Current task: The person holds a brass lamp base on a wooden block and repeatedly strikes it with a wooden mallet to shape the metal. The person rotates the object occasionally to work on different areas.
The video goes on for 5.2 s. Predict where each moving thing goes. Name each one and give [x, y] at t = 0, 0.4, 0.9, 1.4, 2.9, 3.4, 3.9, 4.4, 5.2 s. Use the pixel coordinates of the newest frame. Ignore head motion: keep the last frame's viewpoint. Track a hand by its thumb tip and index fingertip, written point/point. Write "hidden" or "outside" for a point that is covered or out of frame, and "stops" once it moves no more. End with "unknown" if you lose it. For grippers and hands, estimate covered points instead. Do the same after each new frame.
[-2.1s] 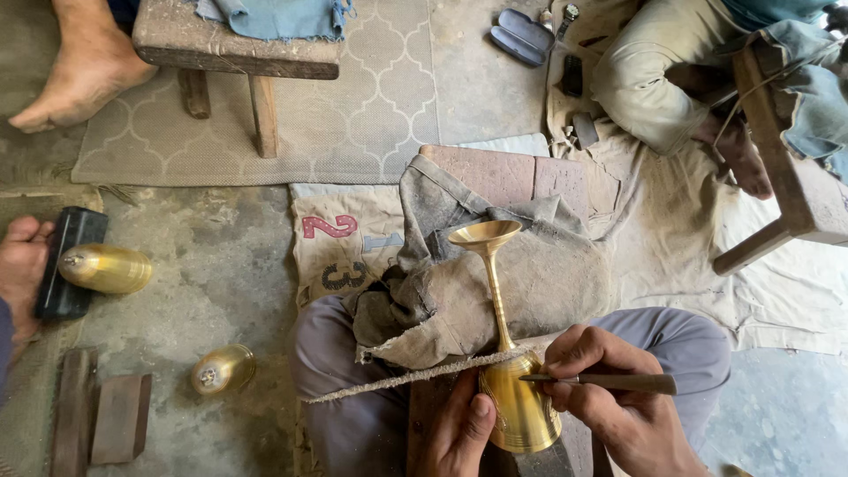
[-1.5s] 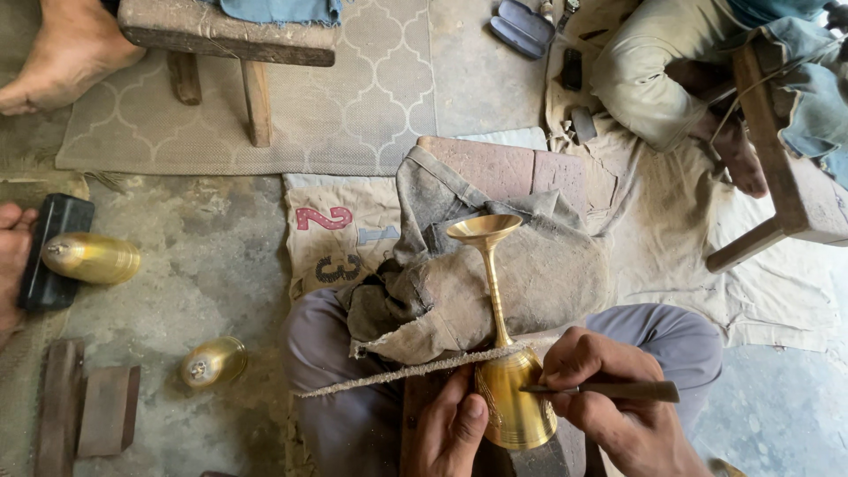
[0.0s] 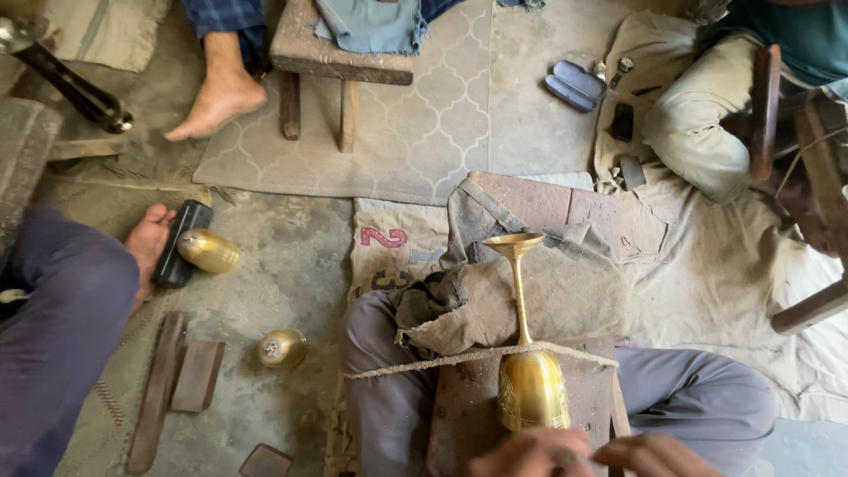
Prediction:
small metal chisel: [578, 461] [460, 364] [487, 319] [482, 325] [529, 334] [554, 336] [489, 307] [562, 310] [599, 336]
wooden mallet stick: hidden hidden [772, 320] [679, 196] [712, 249] [757, 218] outside [797, 313] [720, 334]
left hand: [561, 439]/[557, 425] [480, 363]/[447, 326] [507, 322]/[483, 305] [504, 323]/[479, 325] [554, 349]/[531, 334] [574, 348]/[549, 316] [524, 319]/[507, 302] [573, 340]/[560, 307] [582, 344]/[614, 319]
right hand: [609, 442]/[612, 432] [598, 434]/[618, 403] [731, 386]/[779, 313] [626, 213]/[595, 184] [744, 263]/[731, 206] [765, 305]/[782, 246] [806, 355]/[818, 327] [801, 377]/[817, 344] [756, 378]/[772, 319]

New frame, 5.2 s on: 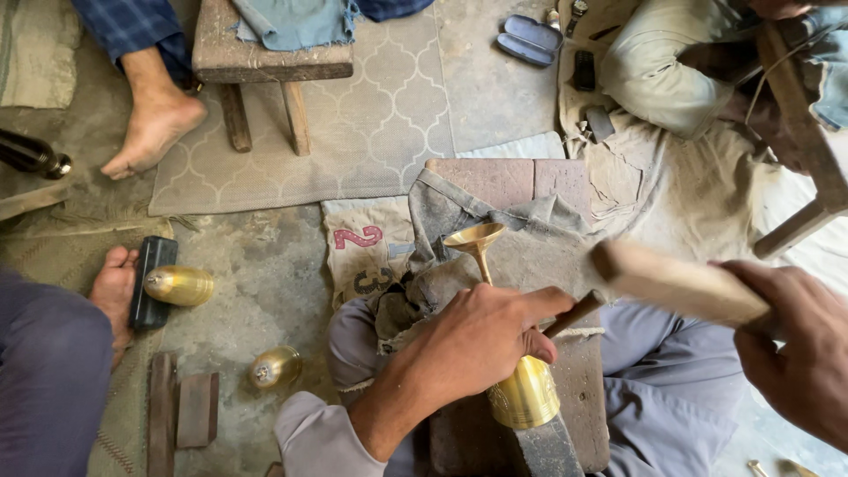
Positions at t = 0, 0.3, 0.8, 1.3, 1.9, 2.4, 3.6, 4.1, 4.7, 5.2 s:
small metal chisel: [567, 318] [551, 314] [545, 310] [535, 318] [523, 331] [503, 339] [458, 316] [462, 315] [473, 318] [485, 328]
wooden mallet stick: [696, 289] [729, 246] [770, 222] [728, 252] [753, 180] [689, 251] [557, 187] [619, 195] [577, 172] [660, 236]
left hand: [552, 329]/[580, 298] [551, 343]/[548, 310] [543, 340]/[544, 308] [544, 349]/[533, 312] [531, 355]/[520, 324] [522, 361]/[504, 329] [491, 321]/[463, 316] [497, 323]/[460, 301] [504, 326]/[473, 320] [512, 336]/[480, 318]
right hand: [734, 327]/[743, 267] [729, 321]/[753, 264] [729, 315]/[748, 254] [742, 301]/[738, 242] [753, 278]/[745, 221] [716, 276]/[711, 217] [629, 217]/[591, 167] [632, 187]/[586, 165] [662, 210]/[638, 194] [686, 241]/[658, 199]

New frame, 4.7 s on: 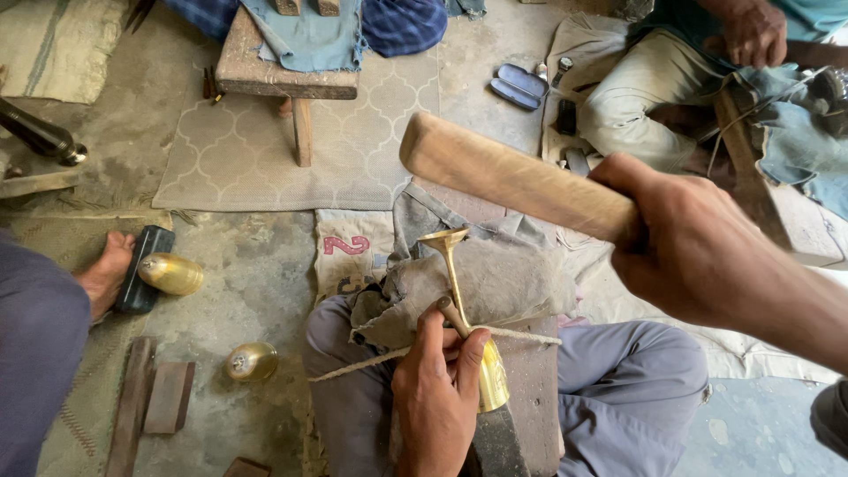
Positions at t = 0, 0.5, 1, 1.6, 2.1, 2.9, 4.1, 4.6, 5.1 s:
small metal chisel: [456, 321] [467, 331] [466, 318] [465, 303] [523, 310] [498, 323] [482, 360] [457, 314] [462, 309]
wooden mallet stick: [556, 192] [628, 252] [649, 280] [695, 289] [713, 254] [639, 266] [640, 296] [627, 230] [581, 241]
left hand: [484, 329]/[456, 323] [491, 339]/[463, 321] [497, 348]/[472, 323] [485, 319]/[478, 295] [521, 336]/[519, 308] [512, 348]/[500, 323] [492, 374]/[486, 346] [481, 330]/[463, 309] [484, 321]/[459, 294]
right hand: [630, 228]/[610, 214] [652, 257]/[626, 218] [664, 287]/[648, 250] [706, 351]/[721, 309] [674, 341]/[688, 305] [658, 317]/[666, 283] [663, 326]/[662, 287] [656, 312]/[686, 258] [572, 253]/[571, 233]

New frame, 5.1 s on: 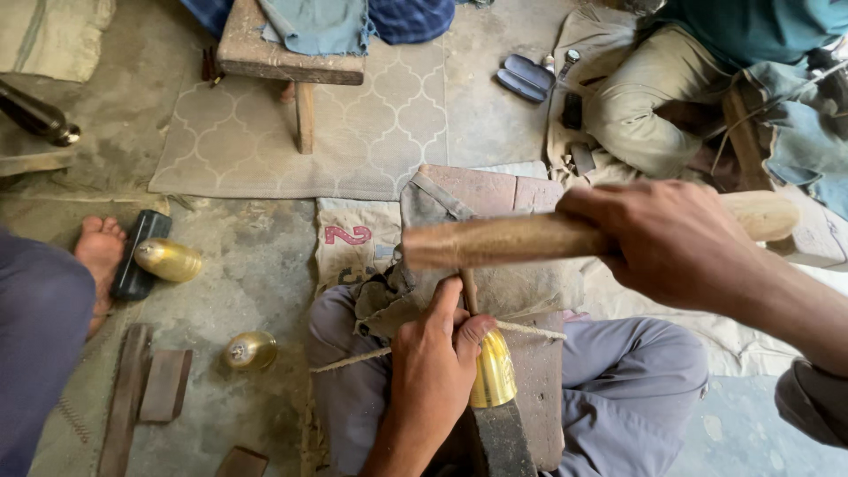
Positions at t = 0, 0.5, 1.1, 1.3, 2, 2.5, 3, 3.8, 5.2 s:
small metal chisel: [470, 297] [469, 297] [472, 308] [472, 309] [473, 333] [477, 345] [411, 320] [480, 299] [487, 346]
wooden mallet stick: [596, 232] [585, 219] [552, 158] [546, 167] [546, 219] [560, 213] [618, 332] [578, 262] [560, 320]
left hand: [493, 310]/[468, 282] [493, 314]/[465, 288] [498, 324]/[466, 303] [499, 324]/[469, 309] [504, 345]/[473, 340] [507, 350]/[481, 348] [450, 325]/[430, 324] [504, 319]/[481, 287] [502, 357]/[496, 324]
right hand: [586, 243]/[585, 223] [585, 240]/[571, 215] [586, 248]/[567, 215] [580, 250]/[564, 219] [591, 266]/[586, 231] [609, 279]/[599, 251] [663, 348]/[671, 281] [659, 290]/[643, 261] [636, 349]/[635, 314]

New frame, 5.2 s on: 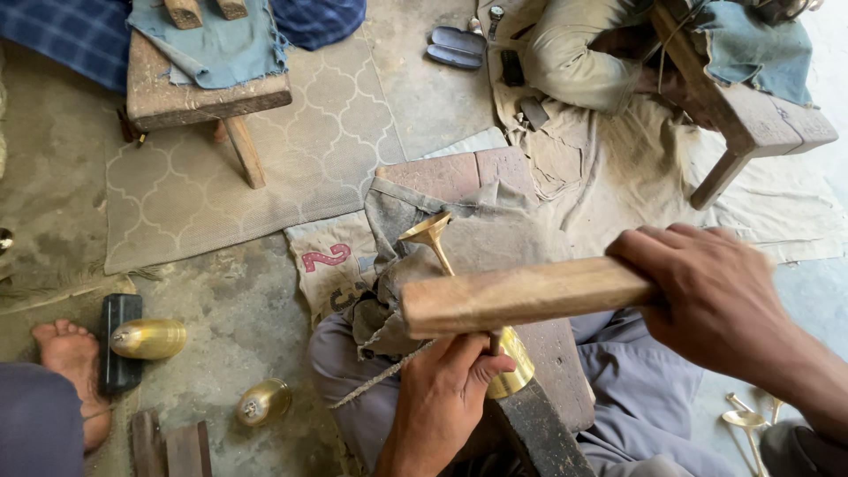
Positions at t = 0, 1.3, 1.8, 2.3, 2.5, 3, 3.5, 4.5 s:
small metal chisel: [496, 344] [450, 342] [461, 327] [466, 345] [473, 344] [480, 357] [482, 343] [486, 312]
wooden mallet stick: [556, 291] [713, 211] [528, 194] [563, 245] [572, 247] [521, 292] [595, 289] [629, 220]
left hand: [512, 350]/[497, 320] [483, 346]/[459, 335] [495, 333]/[470, 324] [498, 346]/[472, 340] [499, 346]/[479, 348] [503, 352]/[484, 359] [507, 358]/[486, 360] [514, 326]/[490, 302]
right hand: [634, 299]/[623, 266] [661, 298]/[681, 261] [602, 249]/[597, 203] [603, 236]/[578, 207] [622, 243]/[589, 216] [621, 262]/[603, 242] [626, 279]/[623, 244] [661, 287]/[659, 236]

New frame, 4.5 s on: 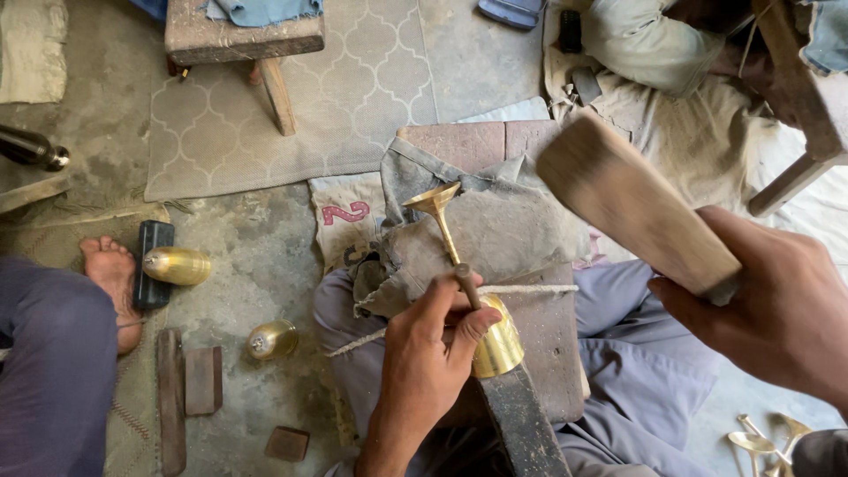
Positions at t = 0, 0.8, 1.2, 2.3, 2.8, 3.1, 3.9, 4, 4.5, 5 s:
small metal chisel: [470, 291] [489, 299] [492, 314] [495, 347] [467, 338] [468, 339] [533, 322] [556, 323] stops
wooden mallet stick: [649, 215] [551, 230] [580, 235] [627, 329] [708, 239] [545, 203] [602, 265] [623, 293] [723, 288] [669, 316]
left hand: [496, 310]/[478, 282] [511, 322]/[491, 295] [509, 333]/[496, 309] [498, 358]/[499, 331] [499, 340]/[481, 335] [500, 338]/[481, 335] [539, 347]/[529, 309] [538, 347]/[551, 315] [544, 352]/[557, 300] [527, 340]/[554, 302]
right hand: [670, 292]/[680, 237] [620, 263]/[608, 235] [621, 286]/[622, 256] [669, 353]/[658, 300] [647, 346]/[675, 304] [626, 286]/[619, 238] [679, 324]/[666, 279] [670, 336]/[677, 301] [678, 342]/[712, 317] [687, 342]/[714, 296]

